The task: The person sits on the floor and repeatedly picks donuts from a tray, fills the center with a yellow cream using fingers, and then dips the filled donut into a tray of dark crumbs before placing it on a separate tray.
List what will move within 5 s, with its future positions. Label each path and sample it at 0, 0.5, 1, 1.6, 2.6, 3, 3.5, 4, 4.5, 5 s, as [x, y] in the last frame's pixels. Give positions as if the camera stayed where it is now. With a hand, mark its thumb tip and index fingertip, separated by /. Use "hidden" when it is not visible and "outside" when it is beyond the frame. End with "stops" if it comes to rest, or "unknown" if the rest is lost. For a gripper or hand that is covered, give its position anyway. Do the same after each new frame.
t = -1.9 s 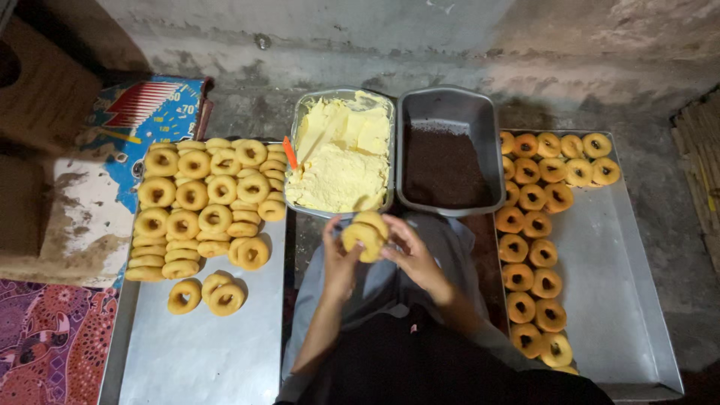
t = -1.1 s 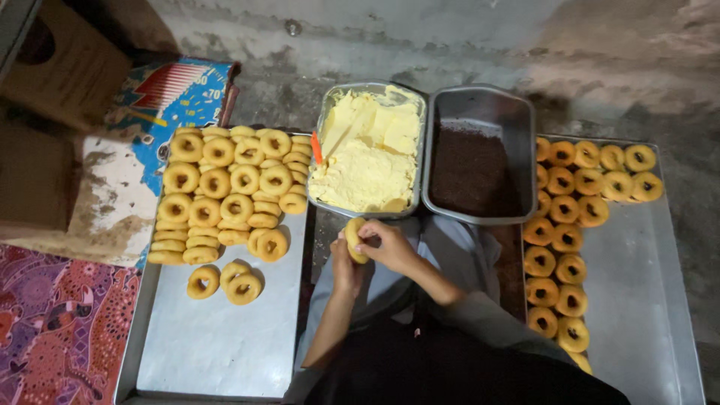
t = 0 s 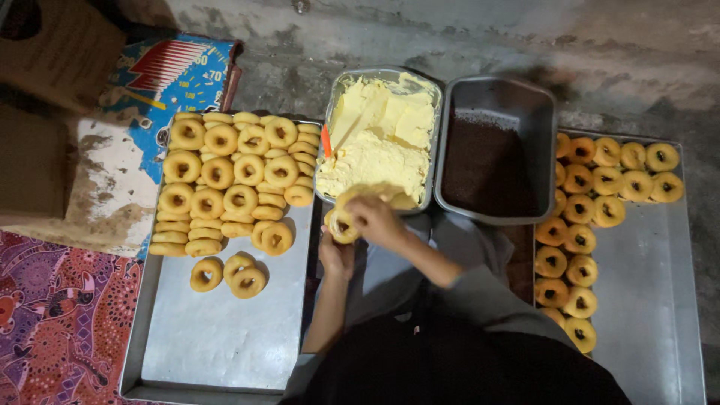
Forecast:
golden ring donut: [354, 205] [381, 220] [487, 178] [516, 183] [633, 259] [618, 248] [610, 245] stops
golden ring donut: [341, 226] [351, 222] [426, 212] [468, 178] [627, 266] hidden hidden hidden hidden hidden
golden ring donut: [298, 196] [298, 196] [298, 196] [298, 196] [298, 196] [298, 196] [297, 194] [296, 191] [378, 249] [438, 246]
golden ring donut: hidden hidden hidden hidden hidden hidden hidden hidden [368, 261] [385, 275]
left hand: [323, 227]/[337, 216] [335, 225]/[349, 214] [411, 209]/[423, 205] [455, 175]/[466, 175] [364, 206]/[363, 201] [259, 253]/[251, 254] [307, 184]/[290, 170] [299, 188]/[285, 196] [370, 269]/[353, 257] [384, 268]/[391, 242]
right hand: [355, 218]/[350, 210] [384, 234]/[378, 224] [480, 190]/[482, 182] [525, 191]/[525, 179] [639, 258]/[668, 271] [623, 246]/[658, 251] [566, 237]/[596, 234] [497, 229]/[510, 218] [400, 249]/[392, 244] [453, 252]/[440, 231]

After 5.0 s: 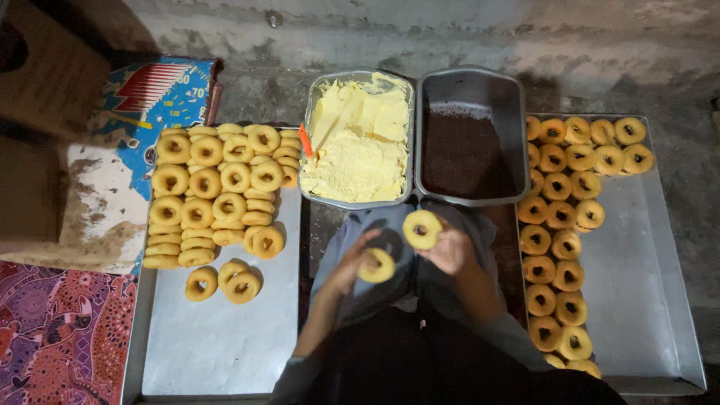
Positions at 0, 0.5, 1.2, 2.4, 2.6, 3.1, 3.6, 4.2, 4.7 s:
golden ring donut: [422, 230] [379, 191] [337, 179] [392, 195] [435, 181] [478, 177] [468, 159] [622, 253] [590, 246]
golden ring donut: [376, 266] [308, 237] [326, 223] [383, 218] [395, 193] [436, 178] [455, 173] [614, 262] hidden
left hand: [374, 259]/[379, 234] [288, 231]/[302, 227] [306, 222]/[319, 213] [371, 214]/[382, 204] [379, 193]/[388, 184] [437, 177]/[432, 175] [438, 171]/[449, 166] [348, 191]/[331, 174] [265, 260]/[237, 260]
right hand: [437, 235]/[423, 216] [378, 197]/[381, 176] [335, 195]/[327, 185] [394, 209]/[394, 197] [437, 193]/[438, 181] [493, 178]/[484, 171] [483, 163]/[498, 144] [625, 255]/[627, 249] [596, 245]/[603, 250]

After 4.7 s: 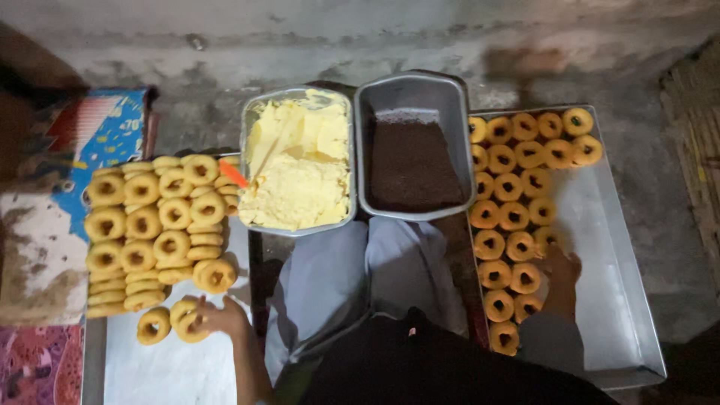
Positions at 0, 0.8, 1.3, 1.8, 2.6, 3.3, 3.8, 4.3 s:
golden ring donut: hidden [213, 238] [329, 261] [290, 209] [277, 240] [289, 231] [324, 223] [311, 231]
golden ring donut: hidden [209, 245] [327, 263] [282, 256] [290, 250] [302, 240] [312, 240] [288, 238]
left hand: [224, 290]/[193, 294] [213, 240]/[198, 250] [319, 253]/[319, 246] [256, 252]/[277, 240] [269, 246]/[288, 232] [290, 247]/[300, 232] [292, 244]/[307, 230] [272, 244]/[282, 227]
right hand: [555, 238]/[563, 241] [448, 206]/[457, 199] [341, 227]/[335, 226] [300, 228]/[292, 215] [289, 257]/[280, 246] [302, 235]/[300, 219] [334, 237]/[329, 227] [318, 246]/[312, 239]

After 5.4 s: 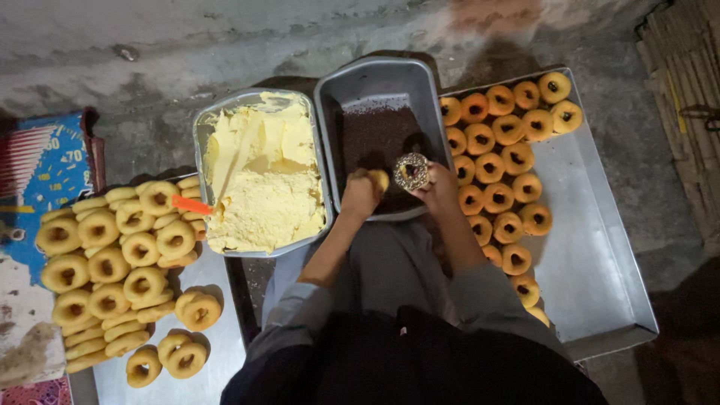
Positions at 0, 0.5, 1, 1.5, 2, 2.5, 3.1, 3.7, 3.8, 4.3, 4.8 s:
golden ring donut: [412, 172] [385, 164] [553, 229] [537, 248] stops
golden ring donut: [378, 180] [383, 177] [550, 238] hidden hidden hidden hidden hidden hidden hidden hidden
golden ring donut: [175, 240] [175, 240] [175, 240] [175, 240] [168, 224] [225, 269] [279, 283] [271, 217] [249, 223] [246, 233] [249, 232]
golden ring donut: hidden hidden hidden hidden hidden [223, 270] [281, 281] [272, 254] [262, 262] [261, 259] [257, 259]
left hand: [376, 182]/[372, 175] [373, 172]/[383, 165] [318, 208]/[323, 212] [173, 316]/[173, 314] [178, 218]/[150, 233] [227, 262]/[209, 266] [258, 254]/[265, 252] [275, 255]/[254, 261] [265, 257]/[251, 263] [232, 263]/[251, 248] [233, 266]/[250, 248]
right hand: [422, 173]/[419, 165] [401, 169]/[412, 149] [560, 233]/[567, 234] [554, 246]/[559, 247] [465, 205]/[478, 197] [306, 256]/[305, 238] [279, 283]/[273, 263] [289, 224]/[285, 200] [273, 234]/[264, 214] [264, 244]/[252, 234] [267, 241]/[250, 232]

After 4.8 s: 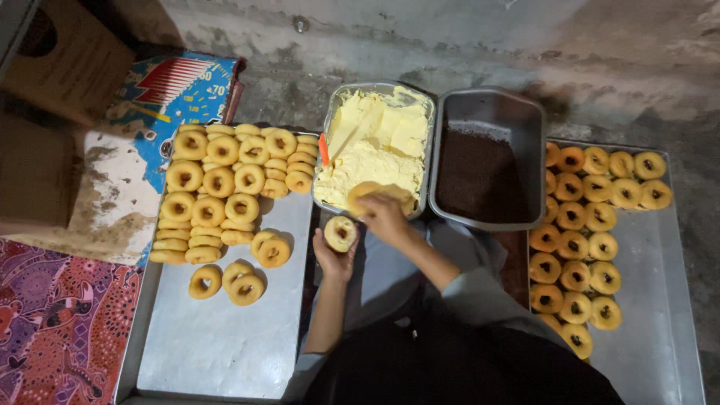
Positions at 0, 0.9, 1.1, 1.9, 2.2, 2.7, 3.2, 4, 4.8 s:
golden ring donut: [366, 199] [484, 192] [489, 195] [496, 187] [597, 273] [618, 361] [612, 353] stops
golden ring donut: [341, 233] [430, 210] [464, 192] [492, 196] [595, 280] hidden hidden hidden hidden
golden ring donut: [273, 252] [273, 252] [273, 252] [273, 252] [273, 252] [273, 252] [282, 249] [356, 250] [372, 190]
golden ring donut: [261, 244] [261, 244] [261, 244] [261, 244] [261, 244] [261, 244] [270, 240] [345, 249] [345, 231]
left hand: [319, 231]/[338, 221] [418, 205]/[428, 205] [460, 198]/[455, 197] [479, 194]/[485, 191] [460, 195]/[444, 174] [282, 272]/[272, 274] [284, 239]/[255, 235] [330, 242]/[346, 227] [323, 228]/[340, 219]
right hand: [364, 217]/[355, 203] [478, 195]/[480, 185] [505, 199]/[504, 191] [522, 199]/[529, 185] [610, 283]/[611, 276] [636, 354]/[633, 353] [585, 280]/[609, 283] [366, 259]/[365, 240] [365, 211]/[361, 199]

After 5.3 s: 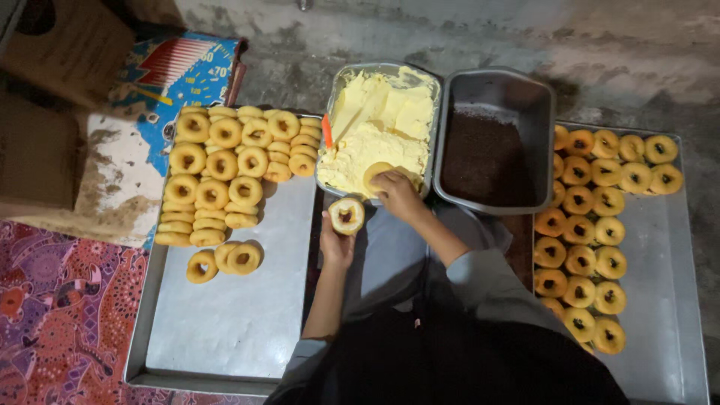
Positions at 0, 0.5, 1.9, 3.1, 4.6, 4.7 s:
golden ring donut: [379, 178] [492, 191] [677, 362] [611, 369] stops
golden ring donut: [347, 216] [440, 197] [665, 366] hidden hidden hidden
golden ring donut: [244, 258] [244, 258] [244, 258] [239, 258] [369, 187] [357, 200]
golden ring donut: [226, 258] [226, 258] [226, 258] [226, 258] [349, 232] [347, 226]
left hand: [323, 214]/[341, 205] [426, 194]/[432, 192] [420, 185]/[426, 180] [243, 257]/[219, 270] [324, 225]/[344, 217] [323, 222]/[342, 213]
right hand: [372, 197]/[368, 184] [486, 188]/[488, 179] [676, 361]/[676, 357] [627, 317]/[637, 317] [367, 198]/[359, 186] [360, 211]/[352, 198]

